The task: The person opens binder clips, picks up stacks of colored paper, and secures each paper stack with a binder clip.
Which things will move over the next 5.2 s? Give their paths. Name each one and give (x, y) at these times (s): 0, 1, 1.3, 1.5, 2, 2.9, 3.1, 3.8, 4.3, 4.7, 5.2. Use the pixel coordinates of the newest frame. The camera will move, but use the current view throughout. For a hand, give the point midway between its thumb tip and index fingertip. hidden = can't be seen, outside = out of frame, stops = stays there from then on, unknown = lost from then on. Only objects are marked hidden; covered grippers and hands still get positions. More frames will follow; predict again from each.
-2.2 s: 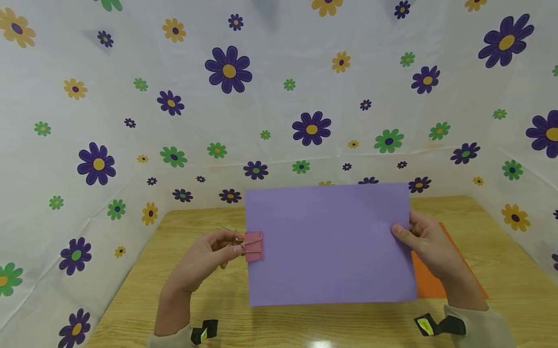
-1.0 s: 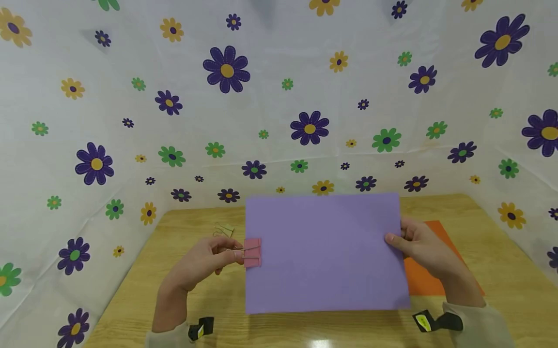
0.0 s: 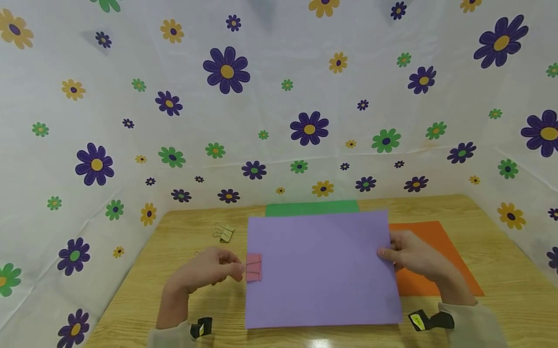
purple paper stack: (321, 269) (322, 279) (323, 284) (323, 286) (323, 294) (323, 304) stops
pink binder clip: (253, 268) (256, 277) (258, 282) (259, 282) (260, 287) (260, 295) (260, 297) stops
left hand: (237, 264) (240, 274) (241, 277) (242, 279) (240, 284) (240, 287) (240, 291) stops
right hand: (361, 244) (366, 262) (365, 266) (365, 268) (364, 275) (365, 284) (366, 285) stops

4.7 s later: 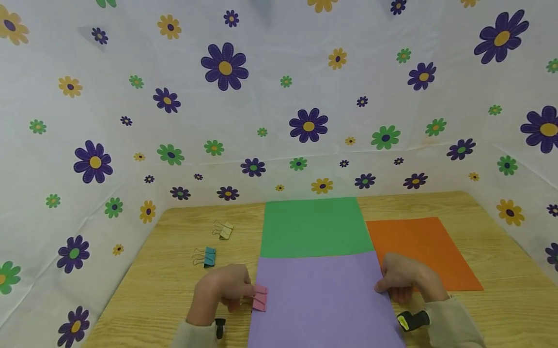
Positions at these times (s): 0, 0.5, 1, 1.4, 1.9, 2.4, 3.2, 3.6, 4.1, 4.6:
left hand: (241, 291) (242, 291) (243, 290) (248, 289) (247, 273) (252, 263) (237, 254) (222, 246) (207, 241) (195, 245)
right hand: (367, 284) (367, 285) (368, 285) (365, 273) (336, 233) (322, 219) (314, 219) (319, 220) stops

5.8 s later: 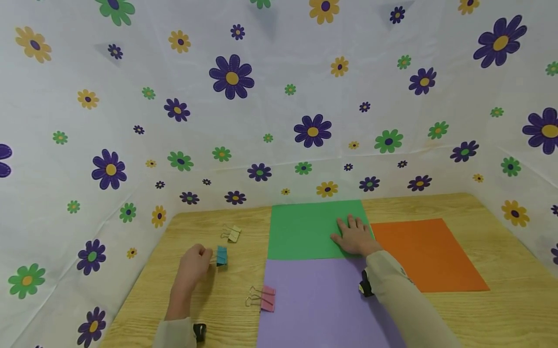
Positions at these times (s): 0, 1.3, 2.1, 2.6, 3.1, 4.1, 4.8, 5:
blue binder clip: (221, 255) (235, 244) (229, 236) (226, 234) (222, 237) stops
left hand: (206, 249) (219, 241) (215, 234) (211, 233) stops
right hand: (324, 224) (324, 223) (325, 223) (328, 220) (342, 216) (342, 222) (342, 223) (345, 219)

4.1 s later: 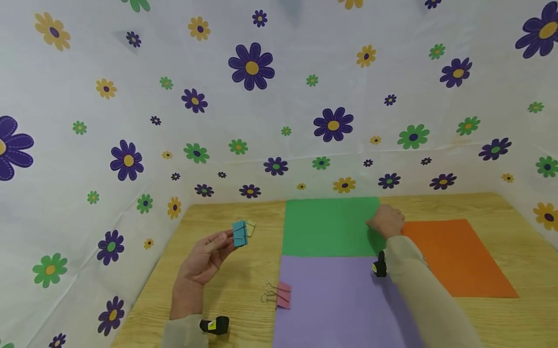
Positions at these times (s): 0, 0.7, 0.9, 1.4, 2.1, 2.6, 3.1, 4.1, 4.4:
green paper stack: (335, 227) (335, 226) (335, 226) (335, 225) (339, 222) (343, 222) (345, 222) (347, 219) (353, 216)
right hand: (359, 220) (359, 220) (363, 217) (362, 216) (364, 199) (364, 201) (365, 200) (371, 203) (378, 205)

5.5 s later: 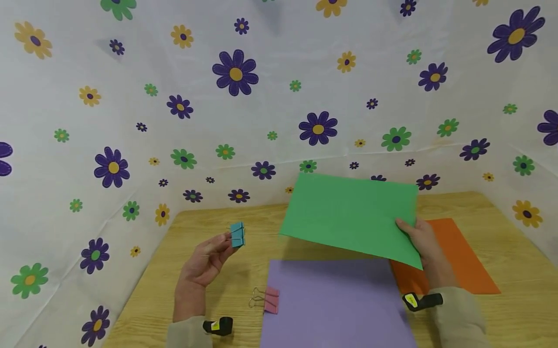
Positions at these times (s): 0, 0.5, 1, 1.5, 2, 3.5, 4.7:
green paper stack: (354, 216) (357, 210) (350, 216) (346, 218) (344, 223) (343, 229) (343, 230)
blue binder clip: (237, 234) (235, 232) (237, 230) (240, 230) (244, 231) (253, 232) (259, 234)
left hand: (223, 231) (221, 228) (221, 226) (222, 226) (226, 226) (236, 226) (240, 227)

